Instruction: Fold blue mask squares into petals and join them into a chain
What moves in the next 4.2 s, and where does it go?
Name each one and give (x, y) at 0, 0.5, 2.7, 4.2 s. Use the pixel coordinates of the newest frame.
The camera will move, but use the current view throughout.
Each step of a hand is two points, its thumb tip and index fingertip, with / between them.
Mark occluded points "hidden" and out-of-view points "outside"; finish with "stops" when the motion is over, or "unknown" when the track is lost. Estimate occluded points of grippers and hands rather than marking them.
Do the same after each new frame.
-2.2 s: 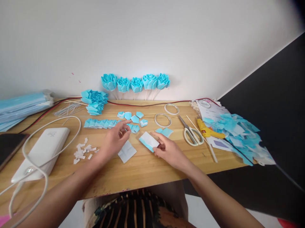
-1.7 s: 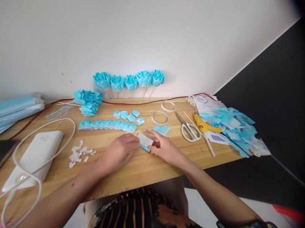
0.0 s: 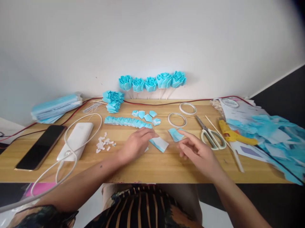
left hand: (147, 138)/(158, 137) (151, 138)/(157, 138) (139, 167)/(142, 176) (129, 163)/(130, 160)
right hand: (180, 144)/(176, 132) (180, 147)/(174, 139) unknown

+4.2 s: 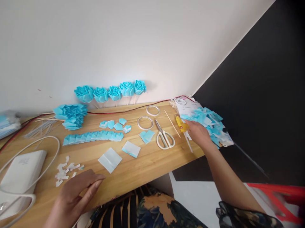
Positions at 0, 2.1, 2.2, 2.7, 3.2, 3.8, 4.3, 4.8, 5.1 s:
yellow hot glue gun: (182, 125) (187, 117) (184, 121) (172, 129) (177, 126) stops
right hand: (188, 127)/(183, 121) (187, 120)/(182, 119) (184, 125)/(181, 121) (180, 132)/(173, 124) (186, 128)/(177, 121) (183, 126)/(176, 120) (169, 115)/(170, 116) (163, 112)/(166, 113) (139, 131)/(136, 129)

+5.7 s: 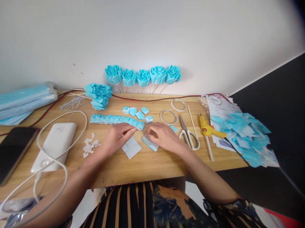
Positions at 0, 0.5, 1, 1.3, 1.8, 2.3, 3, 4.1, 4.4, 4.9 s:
blue and white mask square: (150, 142) (151, 142) (134, 135) (132, 123) (132, 122) stops
left hand: (137, 130)/(137, 133) (136, 129)/(140, 130) (139, 136)/(136, 140) (128, 121)/(129, 125) (130, 120)/(133, 120) (136, 128)/(134, 114) (133, 127)/(133, 115) (131, 124)/(130, 129) (134, 126)/(132, 131) (134, 126)/(132, 130)
right hand: (149, 135)/(148, 136) (150, 133)/(150, 135) (140, 131)/(136, 131) (148, 122)/(142, 114) (141, 127)/(140, 127) (145, 123)/(144, 124) (142, 128)/(141, 109) (148, 126)/(143, 109) (143, 130)/(139, 131) (141, 130)/(139, 132)

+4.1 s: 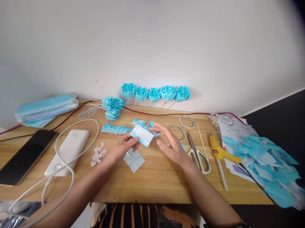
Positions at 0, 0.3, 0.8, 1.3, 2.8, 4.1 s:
blue and white mask square: (142, 135) (143, 138) (143, 136) (142, 136) (145, 136) (146, 144)
left hand: (140, 138)/(139, 143) (143, 141)/(140, 145) (143, 140)/(140, 144) (143, 139)/(138, 145) (146, 142)/(139, 147) (145, 145)/(144, 147)
right hand: (157, 142)/(153, 126) (151, 145)/(147, 146) (149, 145)/(147, 147) (150, 145)/(148, 141) (149, 143)/(146, 132) (149, 141)/(148, 142)

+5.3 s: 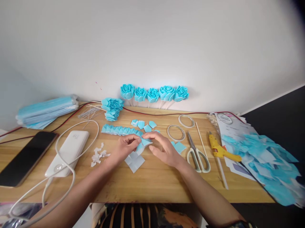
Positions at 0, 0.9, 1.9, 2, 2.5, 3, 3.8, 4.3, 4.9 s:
blue and white mask square: (143, 144) (144, 144) (143, 139) stops
left hand: (142, 140)/(141, 145) (144, 141)/(142, 142) (141, 136)/(140, 140) (141, 137)/(140, 140) (138, 135)/(137, 141) (141, 137)/(139, 143) (140, 135)/(139, 145) (137, 133)/(140, 141) (144, 142)/(138, 147)
right hand: (150, 146)/(144, 139) (148, 144)/(149, 144) (145, 144)/(147, 147) (146, 143)/(148, 147) (151, 137)/(151, 133) (144, 142)/(149, 146) (146, 143)/(148, 146) (147, 142)/(151, 145) (149, 138)/(153, 146)

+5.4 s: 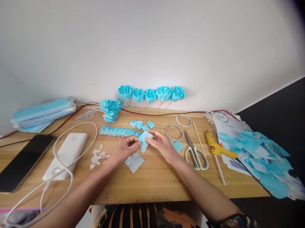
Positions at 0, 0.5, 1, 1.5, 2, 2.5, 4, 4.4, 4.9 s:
blue and white mask square: (145, 140) (145, 140) (145, 146) (144, 146) (142, 146) (142, 145) (141, 145) (143, 145) (145, 143)
left hand: (144, 144)/(138, 147) (143, 141)/(141, 143) (146, 145)/(141, 149) (143, 143)/(141, 146) (142, 141)/(140, 146) (142, 140)/(139, 146) (142, 138)/(139, 143) (143, 139)/(140, 144) (139, 135)/(139, 143)
right hand: (147, 139)/(144, 133) (146, 143)/(143, 133) (148, 140)/(147, 140) (149, 140)/(148, 140) (149, 142)/(147, 144) (148, 143)/(145, 145) (145, 144)/(147, 148) (145, 145)/(149, 149) (148, 144)/(150, 147)

